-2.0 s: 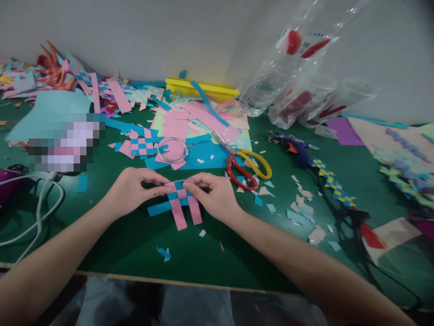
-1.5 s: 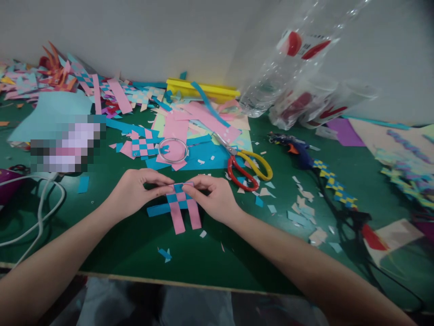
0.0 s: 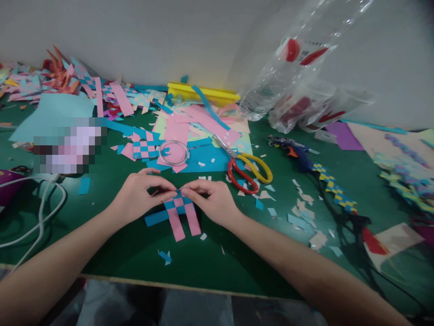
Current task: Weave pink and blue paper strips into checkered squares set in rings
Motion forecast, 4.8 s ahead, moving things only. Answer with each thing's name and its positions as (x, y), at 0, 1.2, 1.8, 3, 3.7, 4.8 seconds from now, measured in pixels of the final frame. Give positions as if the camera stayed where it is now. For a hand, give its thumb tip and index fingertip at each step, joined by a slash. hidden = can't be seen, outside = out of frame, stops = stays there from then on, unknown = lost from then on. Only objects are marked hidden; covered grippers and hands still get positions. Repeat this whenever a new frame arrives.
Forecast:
left hand: (177, 194)/(175, 194) (181, 203)/(176, 197) (179, 198)/(176, 187) (175, 189)/(175, 192) (175, 188)/(173, 191) (177, 194)/(175, 197)
right hand: (182, 192)/(179, 193) (180, 196)/(178, 198) (181, 192)/(183, 200) (175, 210)/(191, 214) (178, 204)/(187, 211) (177, 208)/(175, 209)

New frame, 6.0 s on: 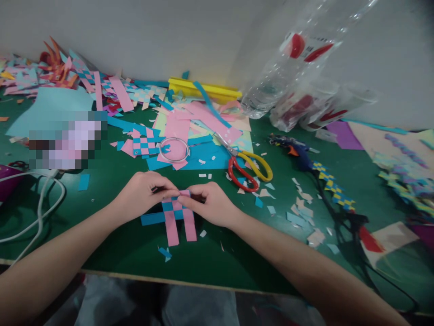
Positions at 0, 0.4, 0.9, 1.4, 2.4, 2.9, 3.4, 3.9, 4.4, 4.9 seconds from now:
pink and blue woven paper strips: (173, 208) (173, 213) (173, 212) (175, 204) (184, 175) (185, 176) (184, 179) stops
left hand: (178, 193)/(177, 197) (179, 197)/(181, 200) (181, 200)/(180, 201) (170, 172)/(172, 177) (183, 190)/(175, 192) (177, 182)/(175, 179) (178, 186)/(171, 185) (179, 185)/(170, 190) (179, 189)/(175, 193) (179, 189)/(173, 192)
right hand: (177, 198)/(199, 207) (176, 206)/(190, 213) (176, 214)/(188, 214) (178, 204)/(186, 204) (192, 178)/(192, 177) (187, 183)/(183, 177) (185, 185)/(181, 181) stops

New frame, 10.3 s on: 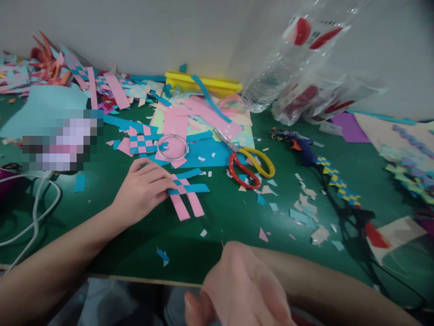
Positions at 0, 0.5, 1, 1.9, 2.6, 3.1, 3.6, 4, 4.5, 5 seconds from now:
pink and blue woven paper strips: (182, 189) (172, 183) (176, 180) (168, 177) (166, 176) (162, 166) (161, 163) (165, 167) (163, 177) (168, 205)
scissors with red and yellow handles: (244, 158) (244, 158) (244, 158) (244, 158) (238, 159) (250, 150) (230, 182) (232, 181) (234, 184) (266, 146)
left hand: (169, 185)/(176, 188) (162, 178)/(169, 184) (157, 166)/(165, 149) (162, 174)/(163, 172) (160, 174)/(162, 160) (154, 163)/(156, 154) (150, 158)/(155, 150) (153, 160)/(158, 153) (153, 170)/(161, 164) (154, 192)/(172, 194)

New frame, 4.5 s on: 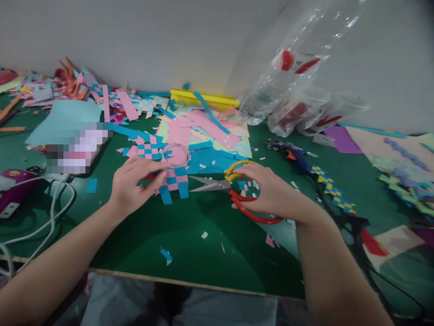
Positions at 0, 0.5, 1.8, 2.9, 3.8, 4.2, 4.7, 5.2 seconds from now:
pink and blue woven paper strips: (170, 179) (175, 203) (169, 176) (169, 191) (168, 183) (168, 182) (168, 181) (165, 177)
scissors with red and yellow handles: (233, 187) (261, 155) (258, 157) (232, 186) (228, 198) (230, 200) (230, 199) (222, 197)
left hand: (162, 173)/(169, 168) (163, 192)/(178, 193) (168, 173)/(165, 153) (171, 184)/(170, 167) (171, 174)/(169, 164) (171, 173)/(168, 163) (169, 171)/(167, 163) (165, 167)/(161, 159)
right hand: (234, 201)/(230, 179) (254, 164)/(266, 147) (245, 166)/(260, 148) (231, 199)/(228, 175) (228, 211)/(221, 192) (229, 212)/(220, 192) (230, 209)/(230, 200) (223, 213)/(219, 190)

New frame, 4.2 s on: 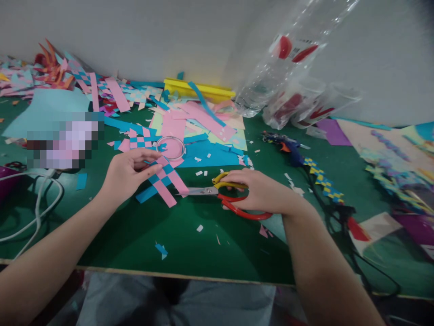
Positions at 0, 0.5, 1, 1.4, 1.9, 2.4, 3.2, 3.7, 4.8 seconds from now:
pink and blue woven paper strips: (161, 177) (161, 175) (158, 171) (163, 174) (164, 175) (158, 165) (162, 160) (163, 158) (165, 157)
scissors with red and yellow handles: (224, 193) (225, 192) (217, 190) (212, 196) (214, 199) (213, 197) (214, 192) (212, 193) (207, 196)
left hand: (164, 167)/(161, 157) (162, 165)/(160, 156) (157, 161)/(153, 152) (163, 165)/(161, 155) (165, 167)/(163, 158) (156, 158)/(153, 146) (152, 153)/(148, 149) (152, 153)/(147, 150) (154, 153)/(149, 153)
right hand: (223, 205)/(215, 185) (225, 202)/(224, 193) (218, 206)/(214, 183) (213, 211)/(209, 190) (216, 213)/(210, 194) (215, 212)/(210, 192) (211, 209)/(208, 187) (208, 210)/(206, 190) (204, 213)/(202, 187)

